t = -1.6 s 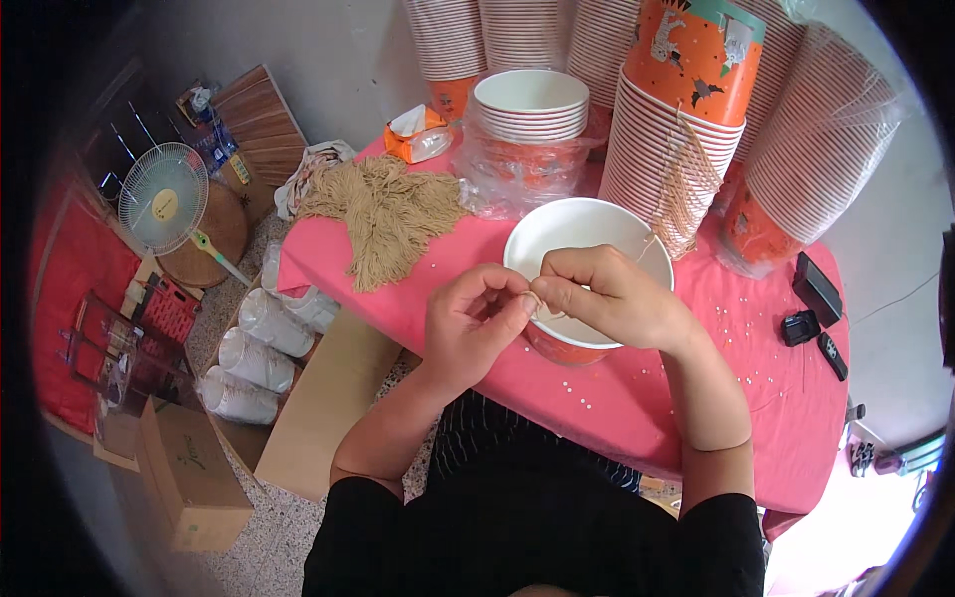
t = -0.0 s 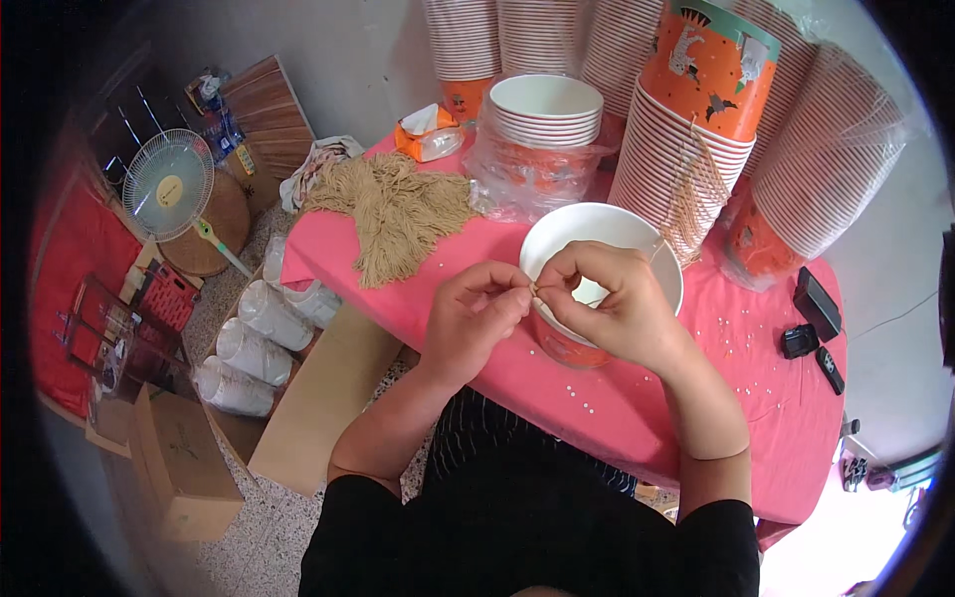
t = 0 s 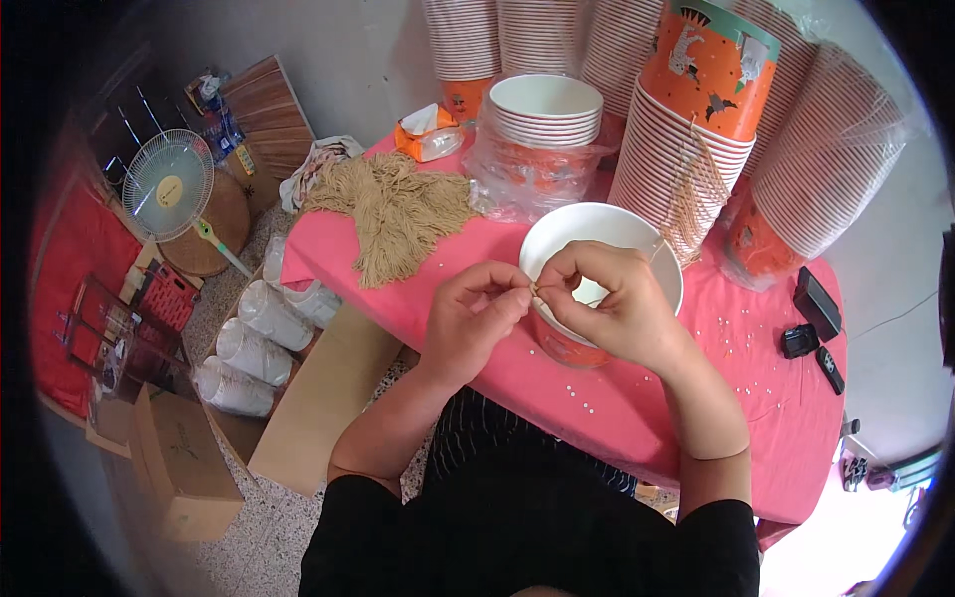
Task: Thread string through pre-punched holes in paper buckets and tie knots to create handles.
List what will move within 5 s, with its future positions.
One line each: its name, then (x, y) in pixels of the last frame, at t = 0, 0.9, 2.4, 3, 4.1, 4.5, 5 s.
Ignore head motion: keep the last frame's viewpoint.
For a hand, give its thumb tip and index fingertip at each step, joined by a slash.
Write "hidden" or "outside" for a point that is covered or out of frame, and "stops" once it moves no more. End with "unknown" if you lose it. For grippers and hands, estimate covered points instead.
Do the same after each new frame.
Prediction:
orange Halloween paper bucket: (597, 275) (597, 275) (597, 275) (597, 275) (546, 294) (561, 244) (704, 108)
piece of tan string: (534, 290) (539, 288) (585, 242) (599, 235) (550, 257) (534, 231) (660, 150)
left hand: (519, 295)/(528, 285) (520, 293)/(515, 286) (513, 301)/(510, 293) (511, 296)/(524, 284) (435, 225)/(443, 229) (471, 185)/(486, 200) (542, 200)/(545, 217)
right hand: (549, 294)/(553, 281) (570, 278)/(573, 270) (661, 213)/(666, 205) (673, 201)/(682, 197) (649, 312)/(665, 275) (619, 315)/(623, 260) (833, 138)/(830, 128)

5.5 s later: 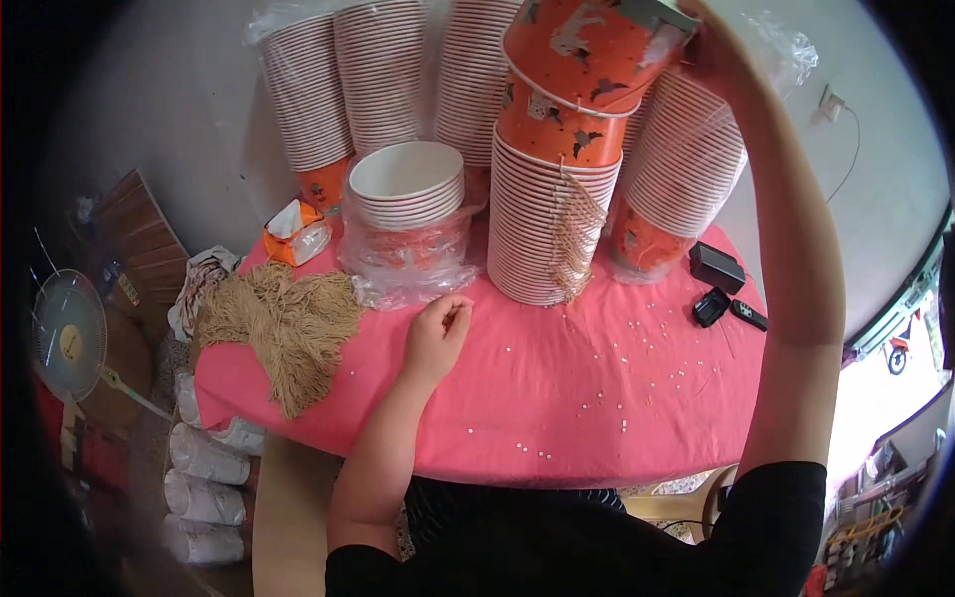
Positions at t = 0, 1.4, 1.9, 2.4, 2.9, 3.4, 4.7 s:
orange Halloween paper bucket: (594, 52) (543, 135) stops
piece of tan string: (634, 87) (569, 183) stops
left hand: (468, 309)/(468, 304) (454, 317)/(454, 309) (417, 316)/(419, 308) stops
right hand: (718, 8)/(691, 18) (730, 248)/(730, 246) (720, 263)/(717, 242) (709, 264)/(710, 247) (709, 262)/(714, 249) (707, 259)/(710, 242) (716, 264)/(716, 246)

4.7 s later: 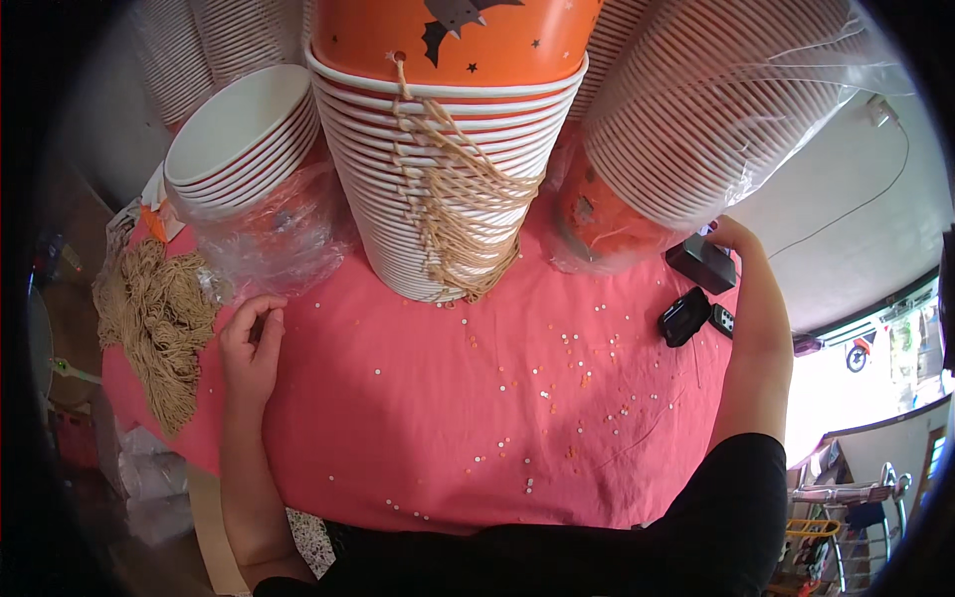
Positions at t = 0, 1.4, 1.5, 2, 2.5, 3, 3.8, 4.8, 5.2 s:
orange Halloween paper bucket: (237, 125) (195, 146) (219, 129) (226, 127) (232, 123) (221, 132) (95, 151) (356, 364) (329, 435)
clear plastic sleeve: (278, 246) (278, 246) (267, 237) (282, 234) (277, 265) (326, 253) (314, 241) (236, 273) (236, 273)
short stack of paper buckets: (263, 197) (263, 197) (263, 197) (257, 184) (259, 184) (247, 209) (232, 181) stops
left hand: (276, 312)/(278, 303) (278, 278)/(239, 241) (297, 281)/(234, 228) (314, 284)/(272, 238) (257, 210)/(158, 182) (323, 231)/(246, 195) (313, 222)/(235, 191) (258, 296)/(335, 272) (266, 343)/(310, 252)
right hand: (698, 239)/(700, 215) (216, 178)/(203, 146) (230, 157)/(229, 133) (250, 154)/(247, 142) (269, 154)/(263, 139) (256, 156)/(251, 142) unknown

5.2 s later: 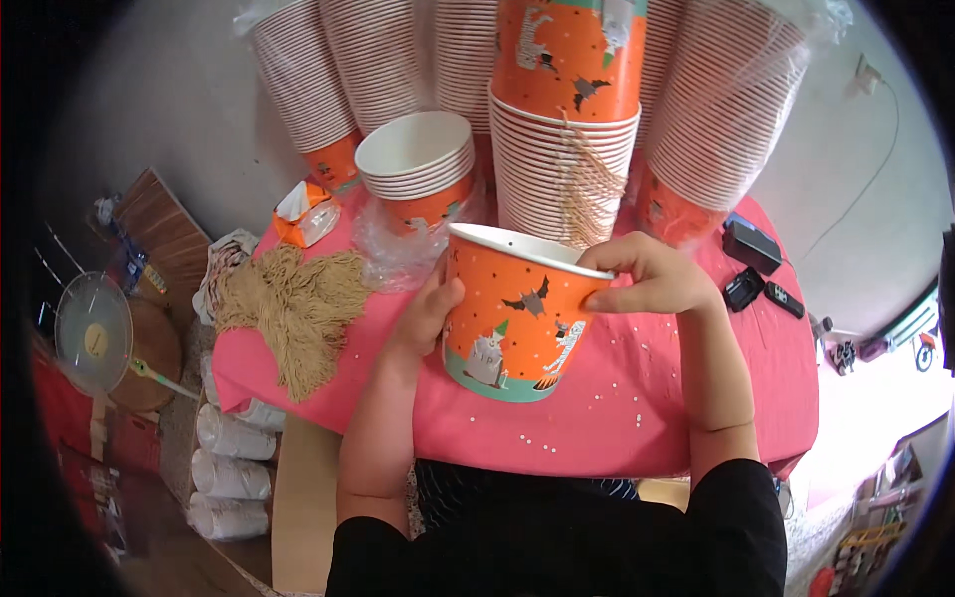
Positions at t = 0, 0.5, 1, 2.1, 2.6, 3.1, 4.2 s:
orange Halloween paper bucket: (519, 313) (541, 320) (537, 315) (542, 329) (554, 310) (547, 316) (547, 316)
left hand: (454, 280)/(470, 239) (472, 298)/(479, 242) (478, 308)/(469, 236) (460, 341)/(483, 265) (474, 321)/(485, 246) (342, 312)/(342, 305) (450, 373)/(440, 370)
right hand: (592, 310)/(577, 294) (591, 328)/(579, 311) (583, 337)/(576, 325) (651, 349)/(650, 337) (682, 372)/(674, 368) (673, 391)/(654, 389) (582, 374)/(562, 340)

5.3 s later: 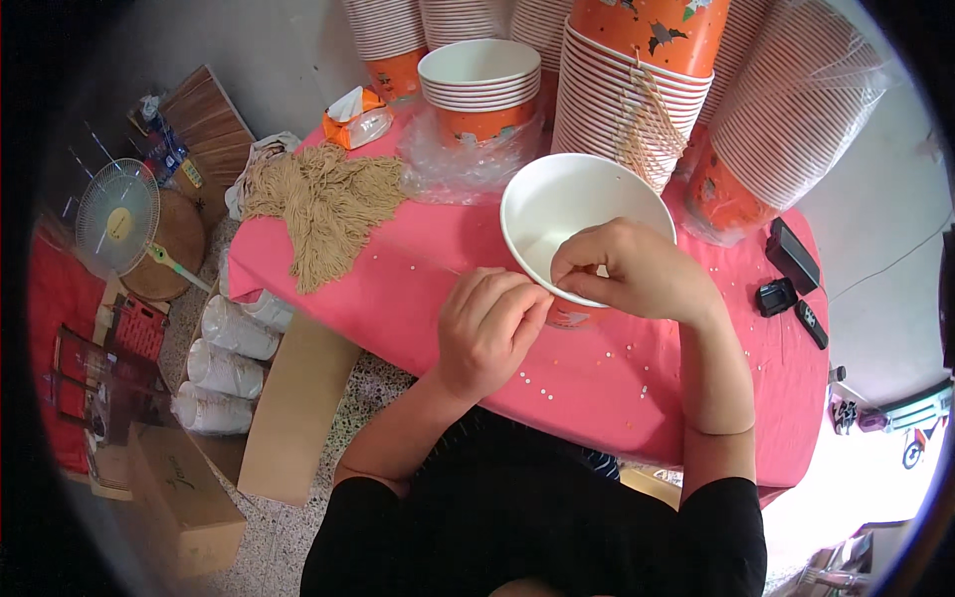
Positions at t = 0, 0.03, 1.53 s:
piece of tan string: (549, 294) (549, 294) (564, 281)
left hand: (540, 295)/(536, 291) (538, 296)/(535, 290) (503, 255)/(509, 249)
right hand: (578, 282)/(569, 275) (579, 280)/(570, 273) (624, 272)/(607, 261)

